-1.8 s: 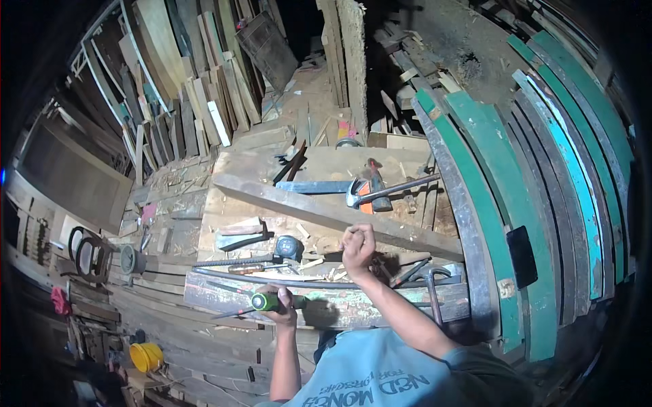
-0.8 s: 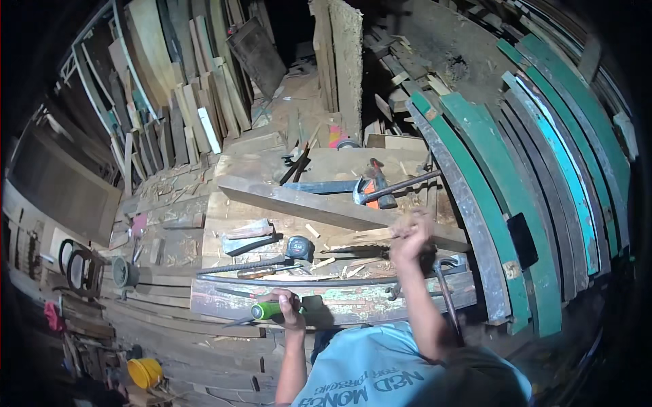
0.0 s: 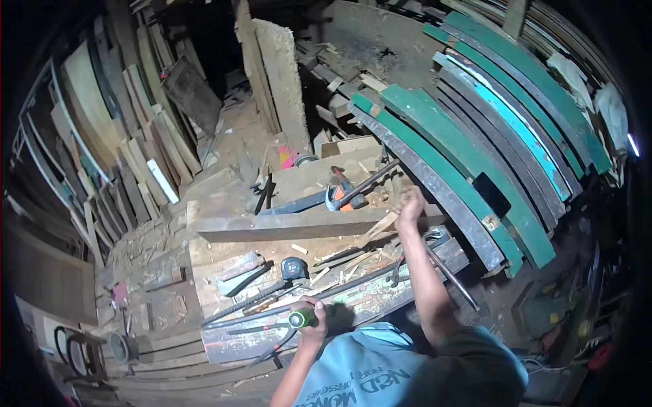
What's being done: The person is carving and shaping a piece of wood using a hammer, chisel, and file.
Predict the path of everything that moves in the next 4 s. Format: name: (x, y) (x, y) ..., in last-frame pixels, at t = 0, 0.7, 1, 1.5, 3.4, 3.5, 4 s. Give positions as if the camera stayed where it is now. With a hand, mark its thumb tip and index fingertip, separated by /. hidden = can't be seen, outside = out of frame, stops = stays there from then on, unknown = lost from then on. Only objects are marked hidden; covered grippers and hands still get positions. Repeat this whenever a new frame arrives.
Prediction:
green-handled chisel: (305, 317) (299, 316) (294, 313) (288, 311) (284, 305) stops
flat light-brown wooden stick: (385, 222) (343, 243) (325, 258) (315, 262) (406, 230) stops
left hand: (319, 303)/(308, 304) (315, 302)/(303, 303) (311, 298)/(300, 301) (304, 296)/(295, 300) (302, 291)/(291, 294) stops
right hand: (409, 190)/(406, 190) (343, 236)/(337, 238) (327, 247)/(320, 251) (310, 256)/(305, 259) (436, 211)/(432, 211) stops

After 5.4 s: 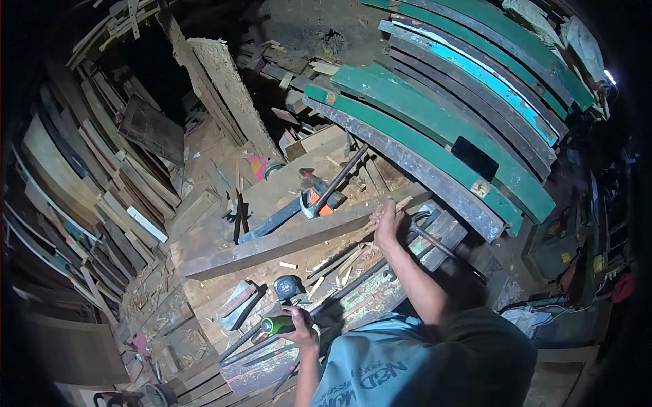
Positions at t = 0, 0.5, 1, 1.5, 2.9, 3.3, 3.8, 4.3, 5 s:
green-handled chisel: (280, 325) (291, 340) (286, 322) (282, 322) (288, 315) (289, 313) (285, 314) stops
flat light-brown wooden stick: (385, 216) (349, 244) (391, 213) (382, 215) (353, 223) (347, 225) (347, 216) (347, 215) (352, 207)
left hand: (295, 309)/(286, 312) (305, 320)/(292, 322) (302, 308)/(293, 309) (296, 307)/(286, 311) (302, 300)/(298, 305) (304, 299)/(300, 304) (301, 300)/(297, 304) (301, 301)/(296, 305) (299, 302)/(292, 307)
right hand: (391, 196)/(387, 209) (334, 236)/(334, 253) (396, 192)/(393, 205) (382, 194)/(383, 213) (342, 213)/(341, 228) (334, 218)/(336, 236) (333, 211)/(334, 228) (334, 206)/(331, 219) (347, 198)/(343, 212)

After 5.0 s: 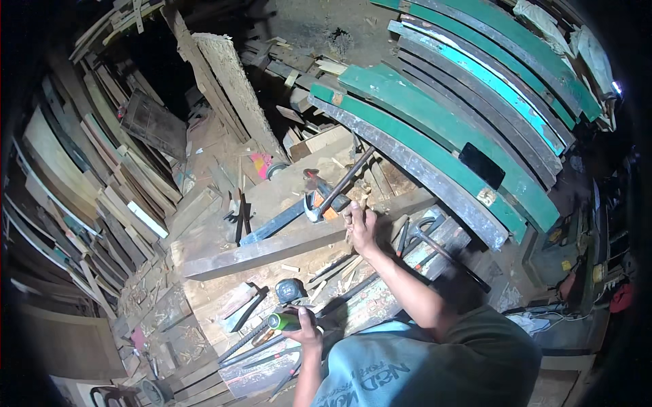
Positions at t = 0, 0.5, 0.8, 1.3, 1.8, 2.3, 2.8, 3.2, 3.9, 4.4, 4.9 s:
green-handled chisel: (285, 322) (287, 320) (289, 321) (288, 331) (293, 326) (290, 325) (294, 326) (297, 317) (299, 310) (304, 339) (343, 318)
flat light-brown wooden stick: (358, 212) (360, 217) (330, 280) (410, 255) (384, 236) (368, 231) (340, 239) (384, 243) (383, 248) (399, 242) (396, 202)
left hand: (301, 307)/(295, 312) (302, 305)/(299, 309) (303, 309)/(296, 309) (303, 315)/(291, 317) (308, 311)/(301, 315) (305, 309)/(300, 312) (310, 310)/(301, 314) (312, 304)/(303, 305) (312, 294)/(303, 298) (311, 329)/(300, 326) (352, 303)/(342, 304)
right hand: (353, 203)/(348, 216) (361, 205)/(356, 223) (340, 236)/(337, 253) (432, 247)/(424, 247) (410, 195)/(405, 216) (387, 197)/(387, 216) (340, 231)/(344, 251) (399, 223)/(393, 244) (405, 236)/(399, 235) (410, 223)/(406, 221) (403, 215)/(406, 208)

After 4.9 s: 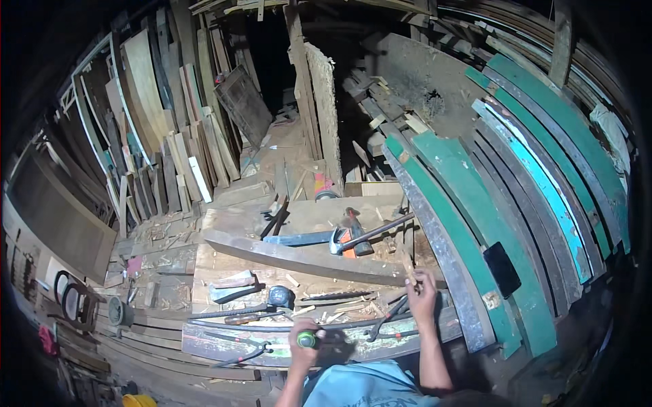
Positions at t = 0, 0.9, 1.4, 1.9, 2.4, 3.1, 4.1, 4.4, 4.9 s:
green-handled chisel: (308, 340) (365, 332) (365, 320) (405, 316) (422, 338) (372, 406) (356, 356) stops
flat light-brown wooden stick: (410, 270) (403, 260) (400, 254) stops
small pale wooden peg: (292, 280) (292, 280) (292, 280) (289, 275) (346, 333) hidden hidden hidden hidden
left hand: (323, 333)/(314, 328) (369, 337)/(377, 326) (370, 333)/(367, 301) (293, 289)/(294, 272) (337, 336)/(339, 329) (330, 351)/(332, 344) (326, 348)/(328, 342) (325, 349)/(327, 343) (264, 351)/(258, 334)
right hand: (408, 283)/(414, 278) (382, 299)/(385, 284) (362, 332)/(361, 314) (388, 320)/(396, 308) (455, 339)/(422, 326) outside/(376, 396) (339, 348)/(346, 350) stops

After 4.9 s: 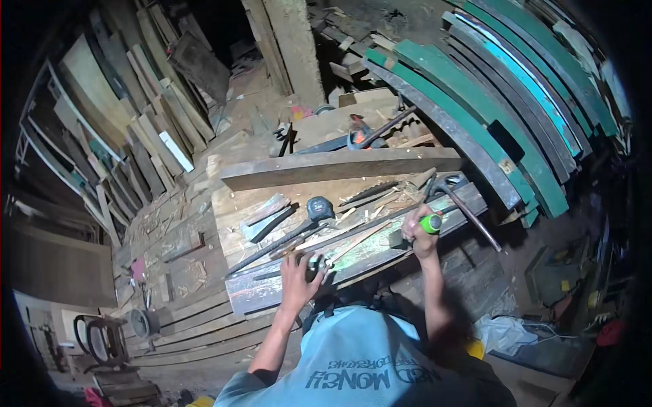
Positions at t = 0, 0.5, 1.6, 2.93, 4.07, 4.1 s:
green-handled chisel: (425, 226) (415, 222) (397, 224) (384, 237) (408, 257) (408, 256)
left hand: (324, 272)/(312, 255) (365, 264)/(355, 230) (410, 220)/(401, 227) (396, 225)/(392, 236) (417, 253)/(407, 254) (417, 253)/(408, 253)
right hand: (411, 222)/(415, 223) (396, 220)/(398, 202) (447, 215)/(454, 200) (420, 208)/(418, 192) (306, 231)/(300, 226) (305, 232)/(299, 226)

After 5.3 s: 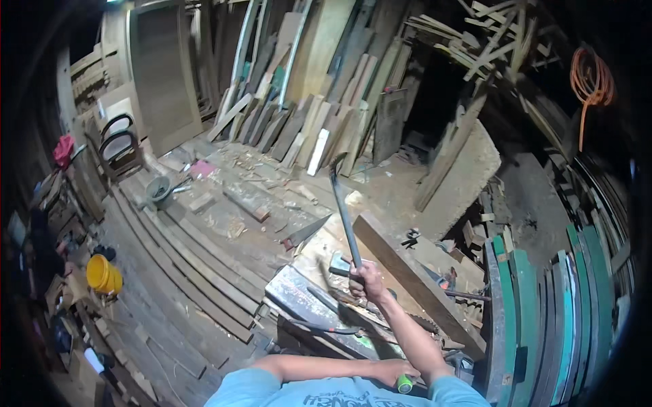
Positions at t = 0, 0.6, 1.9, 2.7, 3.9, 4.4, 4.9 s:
green-handled chisel: (404, 383) (419, 356) (437, 346) (434, 342) (435, 347) (431, 351) (425, 333)
hooked rebar crowbar: (344, 216) (510, 265) (500, 380) (499, 387) (490, 379) (480, 379) (504, 387)
left hand: (407, 387)/(409, 381) (421, 365)/(418, 361) (435, 355)/(432, 354) (433, 352)/(429, 351) (434, 357)/(432, 354) (433, 358)/(433, 356) (427, 344)/(423, 343)
right hand: (351, 270)/(350, 273) (480, 304)/(477, 303) (455, 400)/(471, 388) (451, 400)/(472, 384) (441, 399)/(459, 384) (435, 401)/(454, 384) (446, 404)/(466, 392)

